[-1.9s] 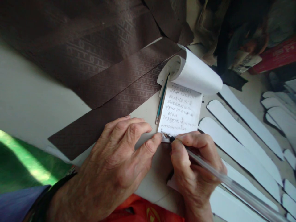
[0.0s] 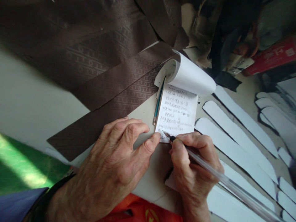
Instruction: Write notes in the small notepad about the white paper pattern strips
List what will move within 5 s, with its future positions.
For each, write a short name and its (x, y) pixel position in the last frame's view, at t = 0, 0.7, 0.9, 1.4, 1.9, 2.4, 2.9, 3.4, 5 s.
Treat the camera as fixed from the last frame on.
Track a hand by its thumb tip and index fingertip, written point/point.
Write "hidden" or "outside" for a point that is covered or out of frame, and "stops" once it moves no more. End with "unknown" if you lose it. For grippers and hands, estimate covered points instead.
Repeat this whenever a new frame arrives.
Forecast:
clear ballpoint pen with black grip: (214, 172) (214, 172) (213, 171) (213, 170) (211, 169) (211, 168) (216, 171) (213, 169) outside
left hand: (146, 148)/(159, 136) (143, 144)/(160, 134) (143, 145)/(158, 135) (141, 146)/(157, 135) (142, 146)/(158, 135) (143, 144)/(158, 135) (142, 145)/(160, 135) (145, 145)/(159, 135) (142, 143)/(158, 136)
right hand: (178, 141)/(180, 149) (181, 139)/(180, 149) (181, 140)/(179, 148) (182, 140)/(179, 149) (180, 138)/(178, 146) (180, 139)/(178, 147) (183, 139)/(181, 148) (183, 140)/(180, 147) (243, 132)/(242, 140)

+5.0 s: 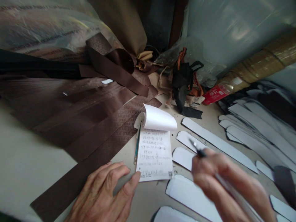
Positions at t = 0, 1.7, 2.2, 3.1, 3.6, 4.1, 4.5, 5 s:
clear ballpoint pen with black grip: (221, 180) (185, 151) (192, 195) (188, 195) stops
left hand: (125, 189)/(139, 178) (134, 196)/(136, 177) (125, 191)/(137, 184) stops
right hand: (187, 168)/(188, 174) (171, 137)/(168, 136) (178, 175)/(172, 177) (180, 180)/(172, 181) stops

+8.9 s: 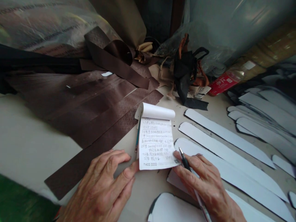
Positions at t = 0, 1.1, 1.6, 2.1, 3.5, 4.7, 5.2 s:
clear ballpoint pen with black grip: (194, 187) (234, 152) (191, 115) (176, 114) (175, 122) (190, 175) (179, 202)
left hand: (125, 175)/(134, 170) (127, 174)/(139, 163) (125, 172)/(139, 163) (123, 173)/(138, 165) (124, 174)/(137, 168) (125, 174)/(135, 170) (127, 175)/(135, 170)
right hand: (184, 169)/(175, 170) (207, 131)/(200, 128) (173, 101)/(172, 99) (159, 108)/(159, 108) (158, 115)/(158, 113) (166, 157)/(165, 155) (161, 173)/(157, 173)

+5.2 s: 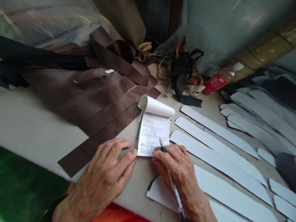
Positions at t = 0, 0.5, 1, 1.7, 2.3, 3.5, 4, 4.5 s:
clear ballpoint pen with black grip: (172, 179) (173, 178) (178, 180) (181, 178) (184, 174) (179, 165) (181, 167) (183, 171)
left hand: (127, 160)/(135, 155) (127, 159)/(135, 155) (130, 161)/(138, 154) (132, 162)/(138, 155) stops
right hand: (157, 158)/(154, 158) (163, 157)/(155, 153) (165, 156)/(164, 150) (167, 155)/(167, 148) (168, 155)/(169, 146) (170, 154)/(169, 146) (170, 153)/(170, 144) (169, 152)/(165, 145)

